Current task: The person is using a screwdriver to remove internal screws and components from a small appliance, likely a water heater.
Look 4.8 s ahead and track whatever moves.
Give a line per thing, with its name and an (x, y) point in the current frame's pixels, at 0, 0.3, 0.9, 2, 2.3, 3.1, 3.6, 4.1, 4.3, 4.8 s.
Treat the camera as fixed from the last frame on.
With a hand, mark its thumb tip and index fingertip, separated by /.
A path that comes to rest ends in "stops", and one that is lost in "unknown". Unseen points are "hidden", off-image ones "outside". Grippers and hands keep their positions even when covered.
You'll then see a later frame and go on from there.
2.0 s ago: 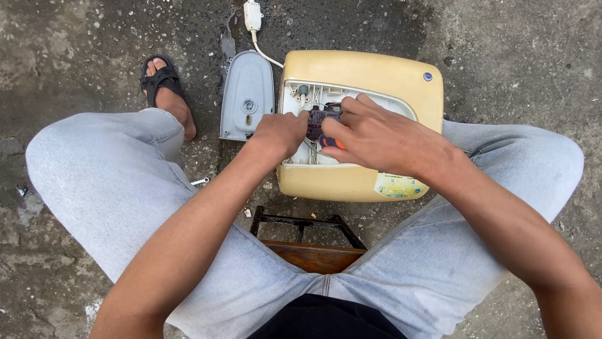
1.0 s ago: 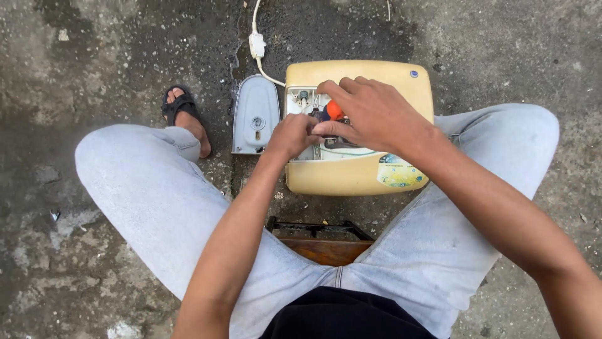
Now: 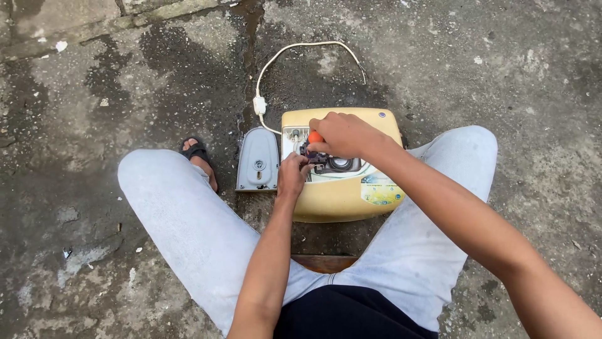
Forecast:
right hand: (307, 148)/(318, 136) (305, 154)/(308, 129) (306, 150)/(310, 132) (308, 149)/(314, 133) (315, 147)/(315, 135) (302, 155)/(306, 127) (316, 148)/(309, 135) (313, 149)/(305, 143) (296, 151)/(303, 127) (299, 155)/(295, 132)

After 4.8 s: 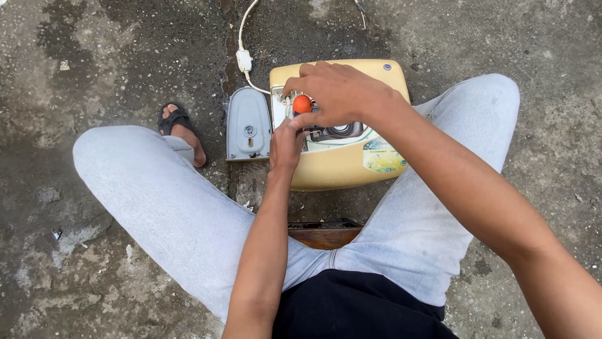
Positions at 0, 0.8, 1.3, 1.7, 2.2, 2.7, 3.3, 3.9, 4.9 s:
orange and blue screwdriver: (301, 108) (304, 107) (303, 98) (307, 94) (303, 93) (305, 109) (301, 108) (299, 108) (308, 112)
right hand: (292, 126)/(287, 96) (311, 109)/(304, 97) (298, 104)/(306, 90) (292, 101)/(321, 89) (288, 100)/(314, 83) (298, 98)/(313, 87) (302, 114)/(295, 92) (296, 115)/(293, 93) (300, 93)/(302, 83)

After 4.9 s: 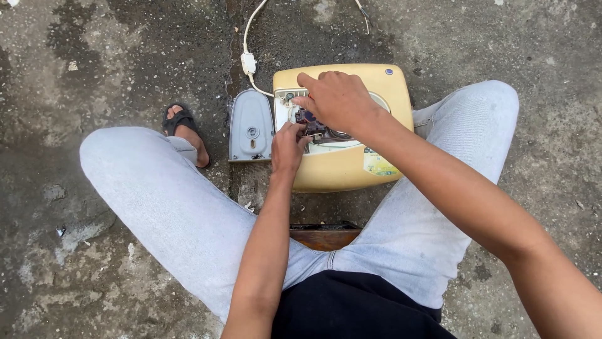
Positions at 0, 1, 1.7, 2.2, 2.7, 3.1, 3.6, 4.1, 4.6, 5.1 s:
right hand: (302, 97)/(305, 87) (284, 112)/(295, 76) (302, 118)/(297, 87) (282, 116)/(302, 72) (283, 116)/(299, 84) (279, 126)/(299, 95) (292, 115)/(300, 95) (302, 109)/(309, 99) (294, 118)/(292, 85) (289, 106)/(306, 87)

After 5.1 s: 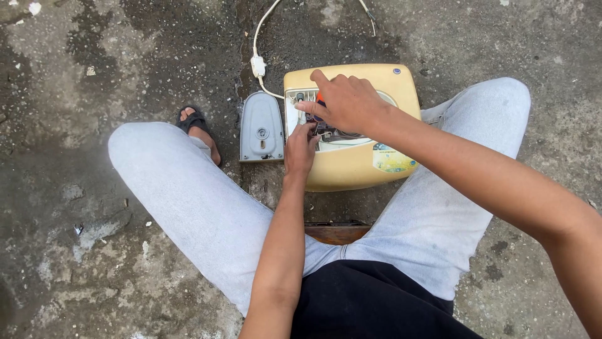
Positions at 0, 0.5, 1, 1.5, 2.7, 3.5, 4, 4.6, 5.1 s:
right hand: (302, 102)/(317, 84) (312, 99)/(328, 85) (323, 104)/(324, 79) (312, 115)/(308, 83) (325, 115)/(315, 87) (314, 117)/(314, 81) (315, 100)/(320, 81) (304, 113)/(309, 77) (323, 101)/(324, 85)

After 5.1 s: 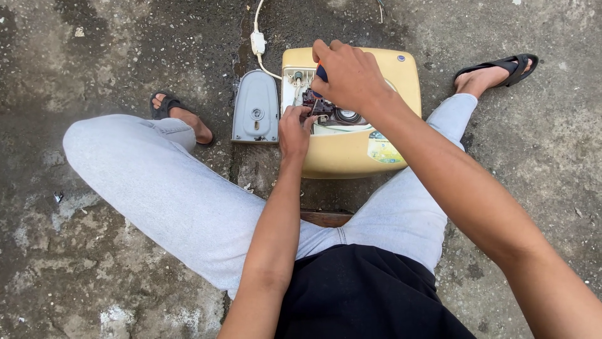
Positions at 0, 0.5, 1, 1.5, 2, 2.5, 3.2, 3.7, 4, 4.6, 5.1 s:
orange and blue screwdriver: (321, 75) (322, 77) (328, 71) (356, 60) (370, 65) (385, 69) (402, 66) (425, 78) (433, 87) (385, 56) (377, 58)
small dark screw: hidden hidden (308, 114) (309, 114) (292, 111) (259, 142) (259, 137) (259, 134) (259, 133) (259, 133) hidden
left hand: (315, 117)/(309, 110) (316, 117)/(310, 111) (313, 118)/(309, 113) (317, 114)/(311, 112) (300, 107)/(295, 108) (269, 132)/(269, 140) (257, 137)/(254, 137) (259, 139)/(258, 140) (244, 143)/(242, 142) (300, 68)/(263, 70) (293, 88)/(287, 79)
right hand: (319, 78)/(321, 61) (321, 78)/(320, 55) (331, 67)/(331, 38) (366, 43)/(374, 22) (380, 56)/(386, 25) (396, 61)/(397, 38) (421, 53)/(421, 30) (444, 62)/(445, 44) (455, 72)/(455, 52) (391, 50)/(400, 39) (382, 52)/(391, 43)

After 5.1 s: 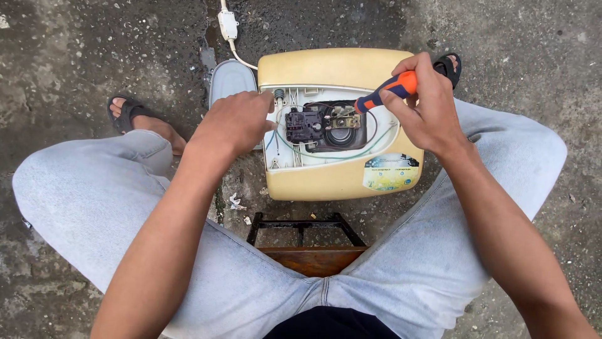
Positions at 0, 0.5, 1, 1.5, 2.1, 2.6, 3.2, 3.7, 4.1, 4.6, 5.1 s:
orange and blue screwdriver: (378, 97) (385, 99) (386, 98) (383, 99) (389, 97) (390, 96) (359, 110) (347, 108) (350, 112) (339, 119) (345, 115)
left hand: (274, 128)/(265, 114) (276, 138)/(262, 128) (277, 140)/(263, 129) (279, 141)/(264, 132) (275, 139)/(260, 128) (273, 139)/(258, 130) (282, 141)/(268, 131) (281, 145)/(272, 133) stops
right hand: (385, 91)/(397, 79) (394, 91)/(406, 78) (394, 91)/(408, 76) (393, 92)/(405, 77) (402, 86)/(414, 74) (408, 83)/(418, 76) (357, 115)/(372, 96) (335, 114)/(345, 95) (340, 119)/(349, 101) (345, 123)/(341, 113) (352, 127)/(357, 114)

